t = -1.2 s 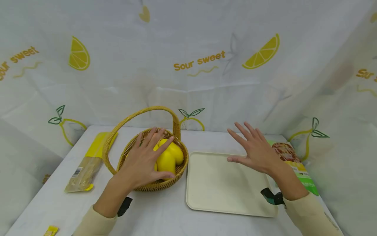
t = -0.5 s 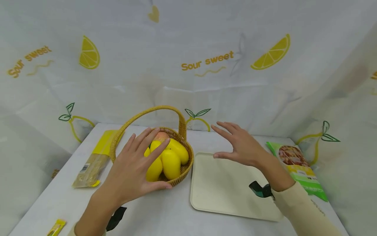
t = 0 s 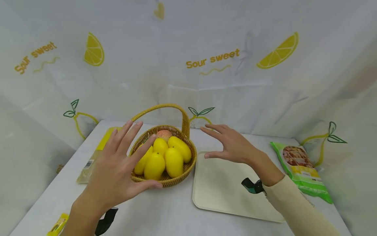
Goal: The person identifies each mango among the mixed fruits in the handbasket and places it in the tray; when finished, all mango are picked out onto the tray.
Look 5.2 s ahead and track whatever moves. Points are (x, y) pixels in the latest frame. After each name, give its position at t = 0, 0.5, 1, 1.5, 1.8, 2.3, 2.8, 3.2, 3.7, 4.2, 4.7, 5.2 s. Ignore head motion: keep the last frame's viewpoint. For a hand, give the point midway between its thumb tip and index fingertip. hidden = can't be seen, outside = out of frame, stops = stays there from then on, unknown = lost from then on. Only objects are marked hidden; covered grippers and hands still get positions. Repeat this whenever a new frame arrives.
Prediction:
yellow mango: (174, 162) (174, 162) (174, 162) (174, 162) (174, 162) (174, 162) (174, 163) (175, 163) (176, 159) (179, 155) (187, 150) (203, 149)
left hand: (162, 161) (135, 151) (125, 153) stops
right hand: (207, 143) (195, 145) (185, 148) (177, 155) (176, 159) (175, 163) (176, 162) (175, 163) (178, 158) (182, 154) (192, 147) (208, 146)

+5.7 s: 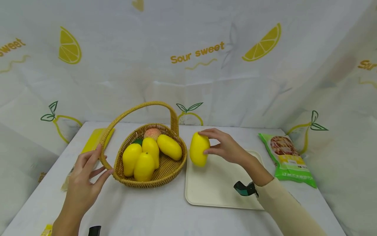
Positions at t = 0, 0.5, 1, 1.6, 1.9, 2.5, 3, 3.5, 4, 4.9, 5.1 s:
yellow mango: (199, 149) (201, 152) (199, 156) stops
right hand: (206, 144) (207, 146) (205, 151) (204, 153) (204, 152) (204, 152) (204, 152) (205, 148) (202, 141) (186, 139) (183, 140)

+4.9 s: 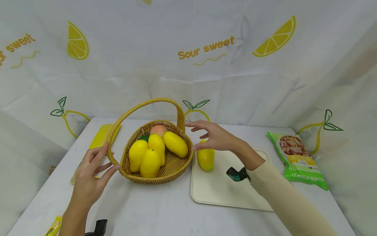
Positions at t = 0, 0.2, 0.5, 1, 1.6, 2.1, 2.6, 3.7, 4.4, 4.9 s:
yellow mango: (176, 144) (176, 144) (176, 144) (176, 144) (176, 144) (177, 148) stops
right hand: (192, 137) (189, 137) (182, 139) (175, 141) (172, 143) (170, 144) (170, 144) (169, 150) (170, 148) (171, 145)

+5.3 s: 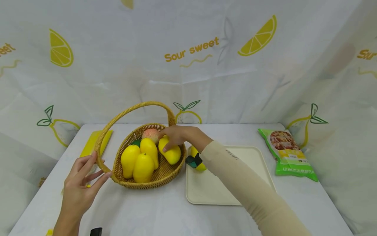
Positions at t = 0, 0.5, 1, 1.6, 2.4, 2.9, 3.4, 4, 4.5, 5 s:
yellow mango: (170, 150) (170, 148) (175, 146) (183, 145) (195, 135) (208, 130) (215, 133) (216, 143) (218, 148) (219, 152)
right hand: (164, 145) (165, 143) (169, 141) (178, 140) (192, 130) (210, 123) (217, 126) (219, 135) (221, 140) (221, 145)

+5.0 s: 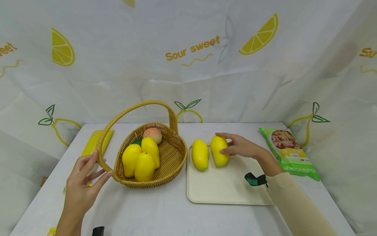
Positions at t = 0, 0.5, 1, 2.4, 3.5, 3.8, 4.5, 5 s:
right hand: (222, 144) (221, 145) (220, 147) (221, 147) (223, 136) (219, 134) (206, 136) (197, 139)

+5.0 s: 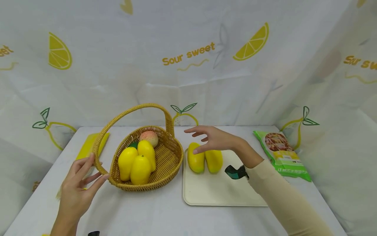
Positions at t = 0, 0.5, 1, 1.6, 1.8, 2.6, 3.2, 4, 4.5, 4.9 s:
right hand: (193, 142) (179, 144) (165, 149) (149, 150) (146, 148) (141, 158) (139, 164) (139, 168) stops

